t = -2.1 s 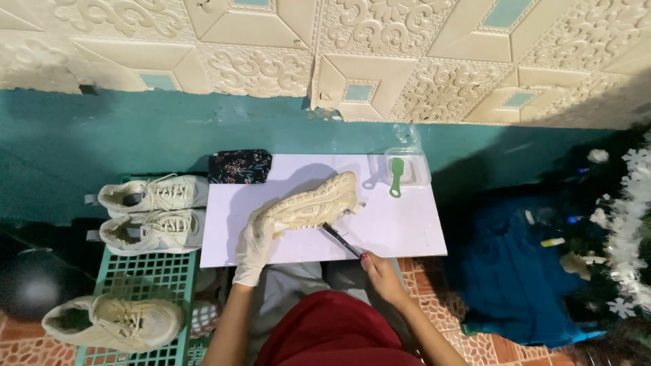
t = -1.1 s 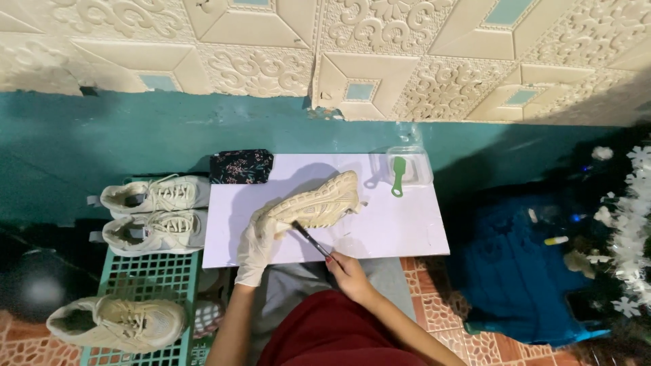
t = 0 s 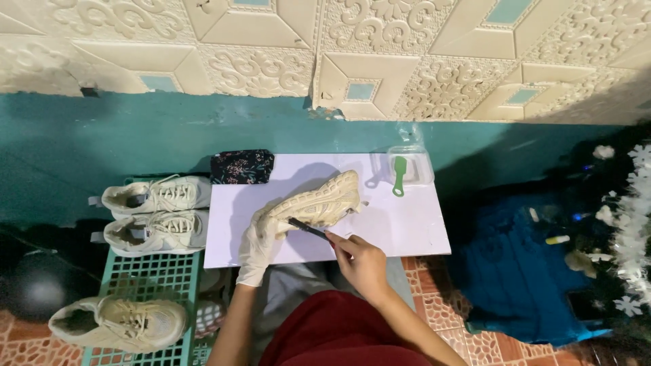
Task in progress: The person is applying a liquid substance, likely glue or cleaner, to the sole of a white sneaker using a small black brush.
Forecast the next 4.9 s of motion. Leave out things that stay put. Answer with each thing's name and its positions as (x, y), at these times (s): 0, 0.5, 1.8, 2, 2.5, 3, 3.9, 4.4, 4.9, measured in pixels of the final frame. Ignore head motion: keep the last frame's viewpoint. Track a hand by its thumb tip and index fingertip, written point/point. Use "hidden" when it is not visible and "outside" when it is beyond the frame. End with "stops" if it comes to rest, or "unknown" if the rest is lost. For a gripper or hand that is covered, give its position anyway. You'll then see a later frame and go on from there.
small black brush: (312, 231) (320, 226) (338, 214) (364, 204) (421, 176) (418, 167) (359, 189) (370, 194) (364, 198)
left hand: (275, 213)/(271, 202) (275, 214)/(272, 204) (278, 218)/(271, 207) (285, 215)/(269, 200) (307, 230)/(283, 206) (286, 222)/(269, 214) (277, 214)/(263, 200) stops
right hand: (339, 246)/(329, 238) (341, 244)/(335, 240) (355, 226)/(348, 216) (378, 219)/(372, 206) (429, 193)/(426, 181) (427, 188)/(423, 173) (372, 206)/(368, 190) (380, 214)/(377, 197) (375, 221)/(372, 206)

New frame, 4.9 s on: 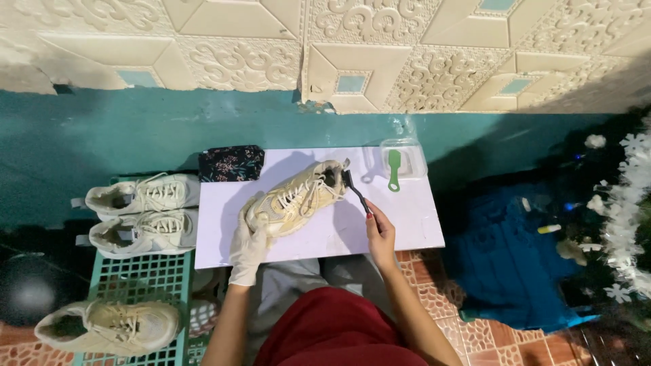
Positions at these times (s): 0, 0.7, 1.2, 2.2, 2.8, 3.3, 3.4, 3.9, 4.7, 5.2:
small black brush: (358, 193) (358, 196) (361, 194) (325, 210) (323, 210) (339, 202) (326, 207) (335, 205) (411, 174) (416, 170)
right hand: (369, 216)/(366, 201) (371, 219)/(366, 206) (373, 217)/(367, 201) (344, 236)/(336, 220) (343, 235)/(334, 218) (355, 230)/(348, 209) (347, 232)/(337, 215) (354, 232)/(346, 214) (415, 190)/(415, 175) (422, 190)/(422, 176)

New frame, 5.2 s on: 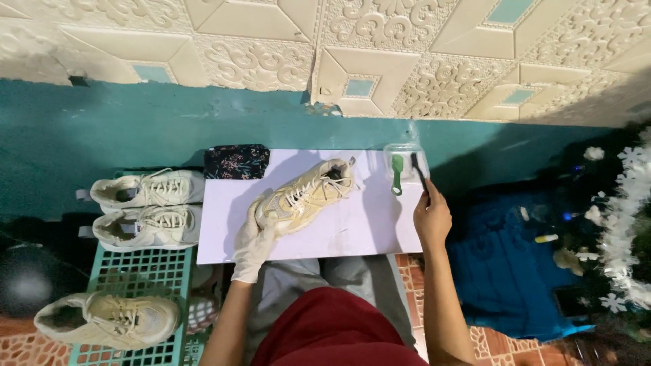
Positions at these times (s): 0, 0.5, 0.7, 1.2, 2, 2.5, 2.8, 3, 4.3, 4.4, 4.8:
small black brush: (420, 175) (331, 210) (332, 207) (331, 210) (343, 208) (343, 215) (340, 218) (323, 230) (307, 238) (311, 232) (305, 234)
right hand: (426, 195)/(426, 181) (348, 226)/(340, 213) (349, 228)/(341, 213) (349, 230)/(341, 216) (359, 229)/(351, 213) (358, 232)/(349, 217) (353, 237)/(344, 222) (341, 243)/(332, 230) (327, 248)/(316, 237) (331, 247)/(321, 234) (324, 248)/(314, 235)

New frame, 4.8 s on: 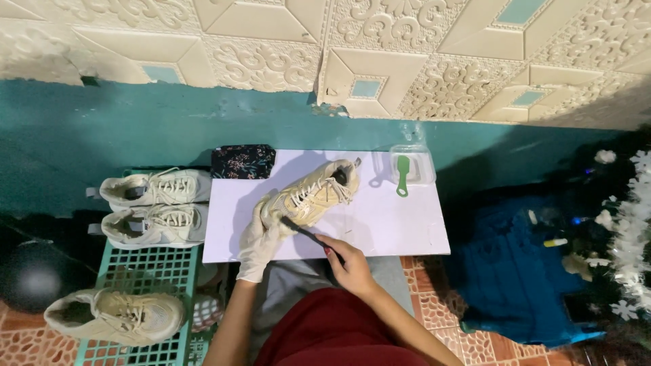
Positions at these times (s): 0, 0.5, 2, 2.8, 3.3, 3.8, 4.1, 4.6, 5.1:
small black brush: (308, 235) (304, 235) (309, 238) (322, 235) (311, 245) (326, 232) (324, 238) (326, 236) (336, 230)
left hand: (277, 209)/(268, 197) (266, 203)/(267, 193) (267, 199)/(272, 196) (270, 198)/(272, 203) (268, 198)/(268, 194) (272, 197)/(269, 201) (269, 195)/(269, 194) stops
right hand: (328, 249)/(317, 236) (326, 250)/(314, 238) (327, 251)/(318, 238) (337, 249)/(330, 246) (329, 255)/(326, 254) (343, 246)/(338, 244) (343, 251)/(340, 248) (344, 249)/(335, 235) (350, 243)/(346, 234)

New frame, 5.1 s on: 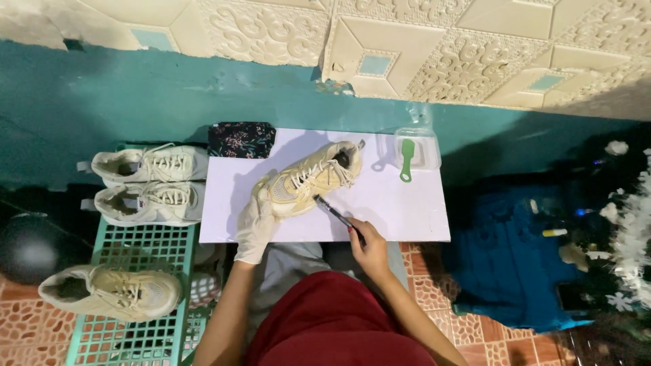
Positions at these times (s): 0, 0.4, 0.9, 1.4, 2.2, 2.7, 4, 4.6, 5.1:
small black brush: (337, 215) (358, 200) (355, 197) (333, 203) (335, 196) (331, 206) (329, 217) (336, 211) (329, 221)
right hand: (351, 229)/(347, 219) (369, 218)/(364, 204) (367, 214)/(361, 198) (351, 219)/(340, 205) (352, 218)/(341, 199) (348, 224)/(337, 206) (344, 233)/(335, 219) (352, 232)/(344, 216) (344, 236)/(335, 222)

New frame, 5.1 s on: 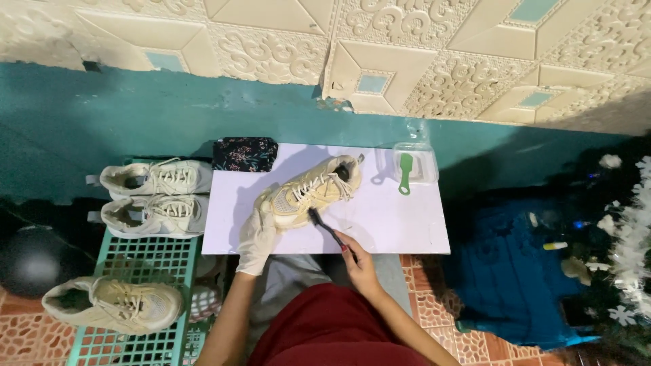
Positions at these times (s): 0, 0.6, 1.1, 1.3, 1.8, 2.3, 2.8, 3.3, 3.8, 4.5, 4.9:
small black brush: (330, 231) (328, 229) (334, 222) (328, 227) (329, 226) (332, 222) (324, 228) (321, 230) (320, 238) (329, 231) (354, 213)
right hand: (344, 246)/(336, 232) (345, 244)/(336, 231) (350, 242)/(341, 225) (346, 243)/(335, 228) (346, 242)/(336, 226) (348, 241)/(338, 223) (342, 243)/(330, 228) (340, 243)/(327, 230) (337, 246)/(330, 246) (345, 242)/(341, 240) (368, 229)/(363, 225)

